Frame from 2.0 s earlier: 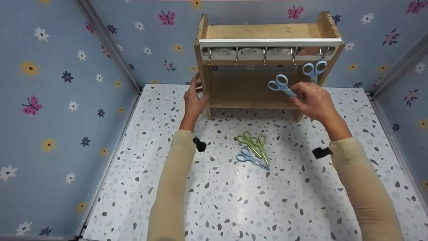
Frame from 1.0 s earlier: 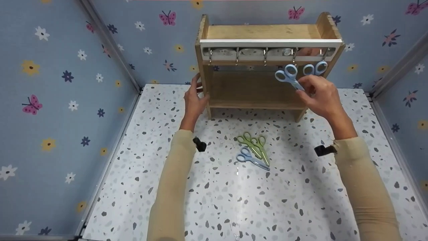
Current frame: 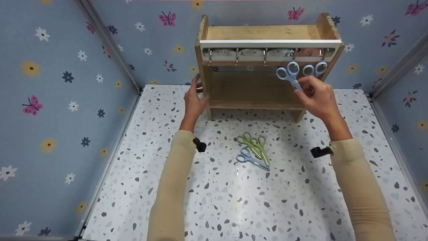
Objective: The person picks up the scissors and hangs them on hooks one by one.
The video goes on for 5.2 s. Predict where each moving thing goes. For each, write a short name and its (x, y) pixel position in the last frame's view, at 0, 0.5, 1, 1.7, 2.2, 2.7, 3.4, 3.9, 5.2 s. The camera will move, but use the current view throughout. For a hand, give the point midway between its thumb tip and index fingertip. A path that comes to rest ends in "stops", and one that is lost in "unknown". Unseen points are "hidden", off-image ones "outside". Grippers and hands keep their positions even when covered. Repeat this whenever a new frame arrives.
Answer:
right hand: (292, 84) (291, 85) (289, 86) (285, 85) (285, 85) (285, 88) (284, 96) (282, 101) (272, 113)

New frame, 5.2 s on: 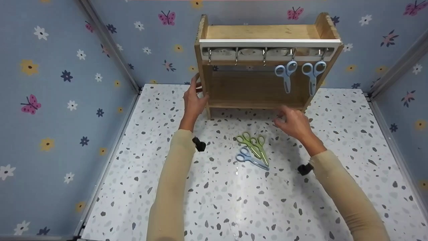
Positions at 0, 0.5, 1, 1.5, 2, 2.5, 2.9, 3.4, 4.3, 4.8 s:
right hand: (271, 113) (267, 115) (263, 121) (258, 130) (256, 134) (256, 139) (255, 143) (257, 147) (258, 150) (262, 147)

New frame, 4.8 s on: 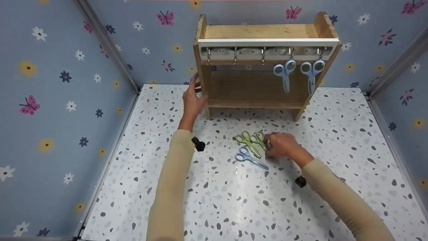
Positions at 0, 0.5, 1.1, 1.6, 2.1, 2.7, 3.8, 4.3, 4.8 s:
green scissors: (262, 144) (263, 142) (263, 142) (263, 143) (263, 143) (263, 142) (265, 136) (266, 131) (267, 128)
right hand: (262, 146) (263, 143) (265, 144) (265, 144) (264, 143) (264, 143) (265, 137) (267, 133) (267, 129)

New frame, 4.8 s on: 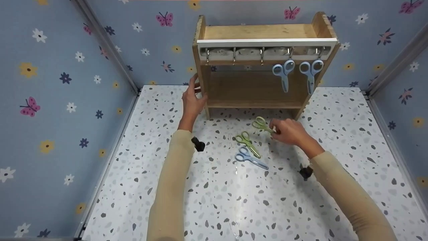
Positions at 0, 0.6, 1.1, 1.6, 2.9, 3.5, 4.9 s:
green scissors: (266, 128) (267, 124) (266, 121) (266, 119) (262, 106) (261, 101) (261, 87)
right hand: (267, 129) (267, 125) (267, 123) (267, 120) (264, 110) (264, 105) (265, 92)

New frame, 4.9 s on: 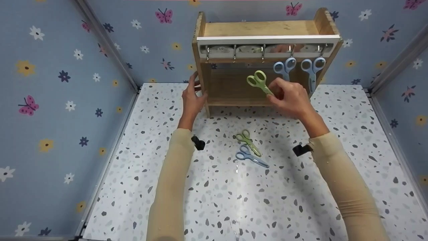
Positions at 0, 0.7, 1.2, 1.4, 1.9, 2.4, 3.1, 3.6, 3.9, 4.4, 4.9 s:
green scissors: (262, 85) (262, 79) (263, 76) (263, 75) (262, 76) (261, 75) stops
right hand: (266, 90) (265, 85) (265, 83) (265, 82) (264, 83) (263, 84) (260, 85) stops

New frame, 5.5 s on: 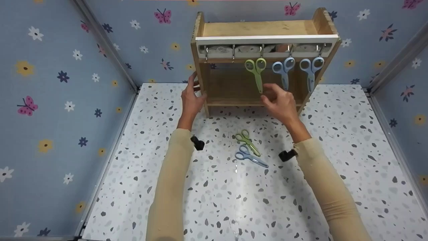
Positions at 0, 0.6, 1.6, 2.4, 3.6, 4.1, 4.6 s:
right hand: (258, 89) (259, 93) (258, 100) (256, 107) (253, 116) (249, 119) (248, 123)

